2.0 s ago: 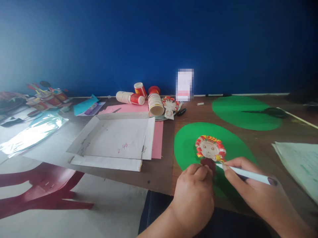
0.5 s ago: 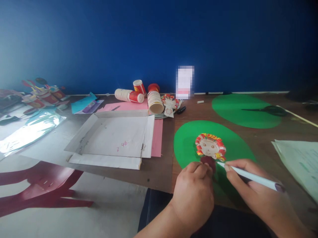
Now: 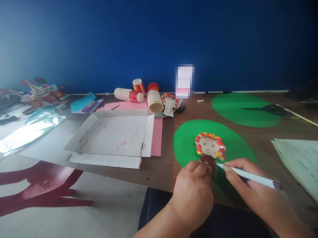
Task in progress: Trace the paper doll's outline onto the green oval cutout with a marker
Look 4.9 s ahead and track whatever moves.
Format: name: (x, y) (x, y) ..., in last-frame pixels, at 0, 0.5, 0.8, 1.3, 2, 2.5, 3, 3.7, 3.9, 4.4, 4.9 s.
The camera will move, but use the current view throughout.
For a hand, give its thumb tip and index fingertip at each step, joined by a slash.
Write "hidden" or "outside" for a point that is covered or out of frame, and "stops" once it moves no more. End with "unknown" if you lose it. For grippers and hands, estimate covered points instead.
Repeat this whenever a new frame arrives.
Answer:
white marker with maroon end: (249, 175) (251, 184) (251, 187) (252, 191) (252, 193) (252, 191) (249, 178) (252, 184) (254, 186) (258, 192) (262, 195)
right hand: (225, 167)/(226, 170) (227, 172)/(226, 174) (227, 174)/(227, 177) (229, 176)/(227, 180) (228, 179)/(226, 182) (224, 178)/(225, 180) (224, 173)/(227, 178) (225, 177)/(229, 183) (227, 181)/(231, 186) (229, 185)/(233, 189) (231, 187)/(233, 192)

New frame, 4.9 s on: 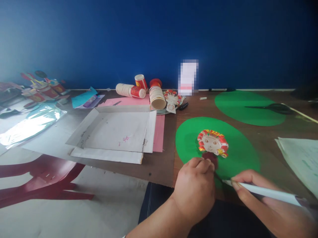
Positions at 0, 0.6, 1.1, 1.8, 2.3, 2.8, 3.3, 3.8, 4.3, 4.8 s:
white marker with maroon end: (264, 192) (267, 195) (265, 195) (261, 192) (255, 191) (254, 191) (255, 193) (254, 193) (255, 191) (257, 192)
left hand: (211, 175)/(216, 169) (211, 175)/(216, 169) (211, 175)/(216, 169) (206, 181)/(215, 171) (206, 180)/(215, 171) (208, 180)/(215, 173) (209, 180)/(214, 170) (209, 179)/(214, 170) stops
right hand: (233, 184)/(235, 189) (233, 185)/(234, 188) (232, 185)/(234, 189) (231, 183)/(231, 188) (228, 183)/(227, 187) (226, 183)/(227, 187) (227, 185)/(228, 191) (228, 186)/(231, 196) (228, 184)/(232, 194) (230, 183)/(235, 196)

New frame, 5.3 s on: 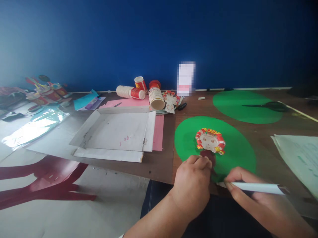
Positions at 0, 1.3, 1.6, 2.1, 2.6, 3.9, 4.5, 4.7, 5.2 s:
white marker with maroon end: (252, 187) (251, 191) (251, 191) (254, 191) (254, 193) (245, 192) (243, 191) (244, 191) (248, 192)
left hand: (207, 175)/(212, 167) (210, 172)/(211, 170) (210, 171)/(210, 168) (210, 171)/(211, 167) (208, 172)/(211, 168) (205, 173)/(206, 172) stops
right hand: (227, 180)/(231, 192) (223, 183)/(227, 193) (223, 183)/(227, 194) (224, 184)/(229, 193) (225, 187)/(228, 192) (217, 182)/(221, 190) (217, 182)/(222, 191) (218, 182)/(224, 192) (222, 181)/(226, 192)

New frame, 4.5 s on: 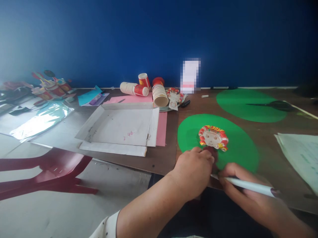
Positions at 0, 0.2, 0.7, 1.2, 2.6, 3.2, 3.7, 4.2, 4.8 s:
right hand: (219, 177)/(224, 186) (221, 177)/(226, 187) (224, 175)/(228, 187) (220, 176)/(224, 185) (219, 176)/(222, 183) (219, 176)/(221, 183) (218, 180)/(219, 184) (219, 183)/(219, 185) (215, 180)/(214, 181)

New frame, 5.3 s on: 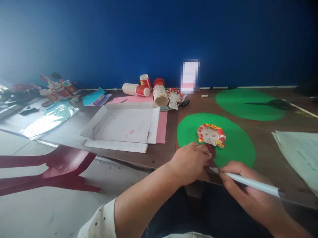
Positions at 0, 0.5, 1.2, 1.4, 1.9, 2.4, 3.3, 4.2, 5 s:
white marker with maroon end: (246, 182) (235, 182) (234, 181) (234, 181) (257, 185) (249, 186) (237, 186) (243, 180) (233, 168)
left hand: (205, 162)/(206, 161) (206, 163)/(206, 162) (207, 163)/(206, 162) (207, 163)/(206, 162) (206, 163)/(207, 163) (207, 162)/(209, 162) (209, 195)/(214, 177) (205, 185)/(204, 171) (215, 193)/(205, 174)
right hand: (219, 173)/(219, 175) (212, 174)/(211, 175) (212, 175)/(212, 177) (211, 174)/(211, 177) (229, 172)/(225, 167) unknown

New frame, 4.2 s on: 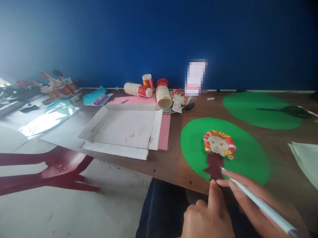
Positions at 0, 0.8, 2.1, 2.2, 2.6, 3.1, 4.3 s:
white marker with maroon end: (259, 202) (246, 186) (247, 184) (246, 184) (246, 183) (245, 180) (238, 178)
left hand: (211, 200)/(209, 183) (221, 208)/(210, 185) (221, 208)/(216, 186) (221, 208)/(217, 186) (222, 207)/(215, 187) (221, 207)/(217, 185) (225, 209)/(217, 186)
right hand: (233, 189)/(223, 178) (219, 179)/(217, 181) (219, 178)/(221, 182) (219, 178)/(220, 181) (221, 176)/(221, 179) (220, 173)/(219, 176) (216, 171)/(213, 174)

